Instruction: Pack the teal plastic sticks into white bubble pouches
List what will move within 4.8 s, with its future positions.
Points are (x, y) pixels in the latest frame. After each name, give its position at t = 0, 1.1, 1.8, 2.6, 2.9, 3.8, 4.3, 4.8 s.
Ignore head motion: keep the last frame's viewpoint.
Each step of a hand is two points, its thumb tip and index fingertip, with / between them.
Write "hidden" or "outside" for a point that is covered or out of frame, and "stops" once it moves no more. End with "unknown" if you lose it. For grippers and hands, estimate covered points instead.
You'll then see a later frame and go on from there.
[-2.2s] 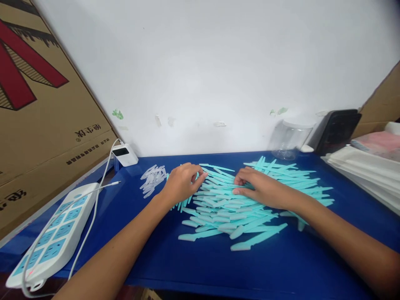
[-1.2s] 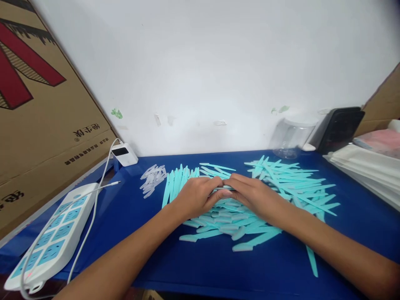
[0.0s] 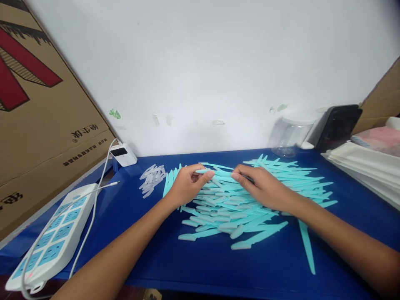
pair of teal plastic sticks: (220, 174) (223, 168) (221, 171) (227, 166) (227, 160) (184, 161) hidden hidden
left hand: (214, 172)/(201, 182) (192, 157)/(185, 170) (205, 168)/(201, 175) (162, 166)/(155, 173) (178, 155)/(172, 161) (187, 167)/(180, 179) (176, 174)/(163, 190) (179, 175)/(166, 185)
right hand: (234, 175)/(239, 185) (239, 168)/(245, 178) (235, 173)/(242, 183) (240, 167)/(247, 177) (243, 163)/(248, 173) (234, 175)/(234, 177) stops

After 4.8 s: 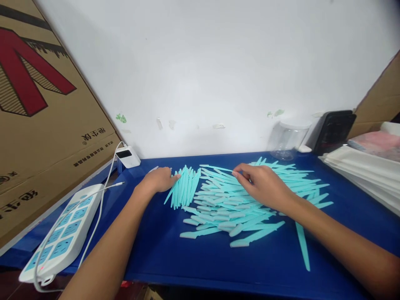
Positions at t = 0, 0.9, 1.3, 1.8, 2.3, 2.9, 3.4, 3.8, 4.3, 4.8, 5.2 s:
teal plastic stick: hidden hidden hidden (221, 170) (227, 169) (167, 166) (174, 166) hidden hidden hidden hidden
left hand: (181, 177)/(169, 186) (215, 178)/(212, 174) (228, 193)/(235, 192) (206, 171)/(205, 173) (221, 180)/(224, 190) (165, 169)/(161, 176) (170, 170)/(167, 177) (171, 175)/(162, 184) (166, 183)/(164, 188) (169, 179)/(167, 185) (174, 181)/(167, 190)
right hand: (236, 174)/(235, 177) (247, 170)/(235, 164) (232, 219)/(216, 210) (238, 172)/(236, 170) (232, 174)/(225, 178) (232, 175)/(227, 178) (235, 173)/(229, 175) stops

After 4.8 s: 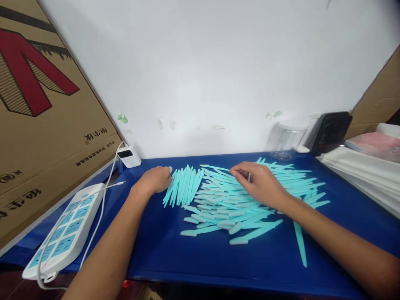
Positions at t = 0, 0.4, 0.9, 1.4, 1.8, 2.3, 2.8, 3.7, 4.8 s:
pair of teal plastic sticks: hidden hidden hidden hidden hidden hidden (232, 170) (227, 175) (225, 178)
left hand: (170, 179)/(167, 184) (174, 181)/(167, 189) (163, 192)/(158, 185) (166, 182)/(158, 180) (180, 168)/(172, 169) (190, 165)/(180, 170) (192, 163)/(181, 170) (207, 173)/(201, 174) (215, 180)/(206, 190)
right hand: (234, 172)/(230, 175) (233, 173)/(231, 177) (233, 174)/(231, 177) (231, 184)/(233, 181) (234, 181)/(242, 187) (238, 178)/(242, 183) (234, 179)/(237, 177) (232, 184)/(239, 183) (230, 178)/(242, 185)

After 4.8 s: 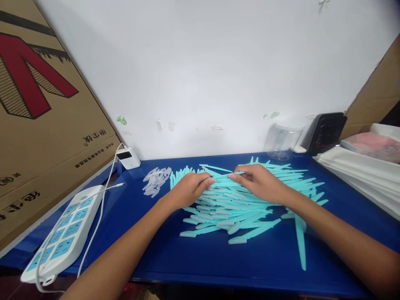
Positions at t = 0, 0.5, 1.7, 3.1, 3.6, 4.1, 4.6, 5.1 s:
pair of teal plastic sticks: (224, 178) (222, 177) (228, 178) (229, 168) (229, 169) (226, 159) (200, 167) (216, 174)
teal plastic stick: (225, 176) (220, 174) (209, 159) (166, 154) (168, 145) (225, 153) (225, 152) (238, 169)
left hand: (214, 180)/(206, 191) (215, 177)/(207, 190) (215, 171)/(205, 181) (164, 159)/(158, 170) (165, 154)/(159, 163) (215, 174)/(228, 185) (216, 175)/(232, 178) (225, 187)/(213, 205)
right hand: (229, 178)/(241, 186) (232, 168)/(232, 179) (233, 166)/(233, 172) (240, 163)/(248, 175) (239, 163)/(248, 175) (240, 162)/(239, 169) (225, 186)/(226, 195) (242, 160)/(252, 177)

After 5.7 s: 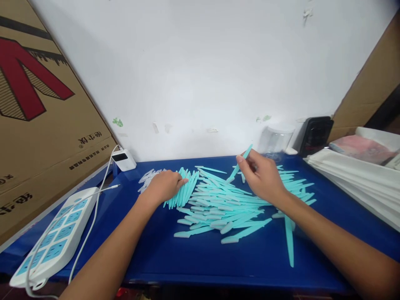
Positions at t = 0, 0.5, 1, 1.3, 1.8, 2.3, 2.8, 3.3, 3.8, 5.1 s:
teal plastic stick: (240, 163) (228, 171) (245, 151) (231, 167) (195, 178) hidden hidden hidden hidden hidden
teal plastic stick: hidden hidden hidden hidden hidden hidden (228, 168) (213, 180) (230, 167) hidden
left hand: (186, 178)/(176, 190) (206, 180)/(202, 176) (175, 165)/(169, 169) (169, 163)/(164, 170) (199, 166)/(197, 181) (175, 172)/(163, 184) (180, 169)/(171, 180) (204, 179)/(197, 182) (161, 166)/(154, 171) (170, 191)/(160, 194)
right hand: (239, 158)/(248, 169) (228, 172)/(226, 172) (242, 154)/(241, 154) (233, 170)/(222, 163) (225, 191)/(205, 179) (250, 181)/(225, 170) (231, 173)/(227, 171) (226, 184)/(221, 188) (229, 170)/(233, 179) (221, 173)/(223, 182)

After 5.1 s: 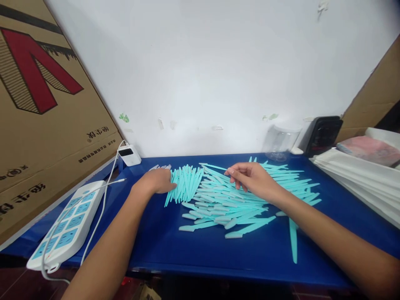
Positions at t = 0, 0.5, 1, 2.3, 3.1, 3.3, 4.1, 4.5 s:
small bunch of teal plastic sticks: hidden hidden hidden hidden (225, 166) (218, 171) (217, 176) (217, 180)
right hand: (226, 170)/(228, 179) (226, 171)/(229, 181) (225, 173)/(229, 182) (231, 184)/(239, 184) (235, 175)/(239, 178) (230, 182)/(232, 184) (224, 179)/(229, 189) (220, 187)/(226, 198)

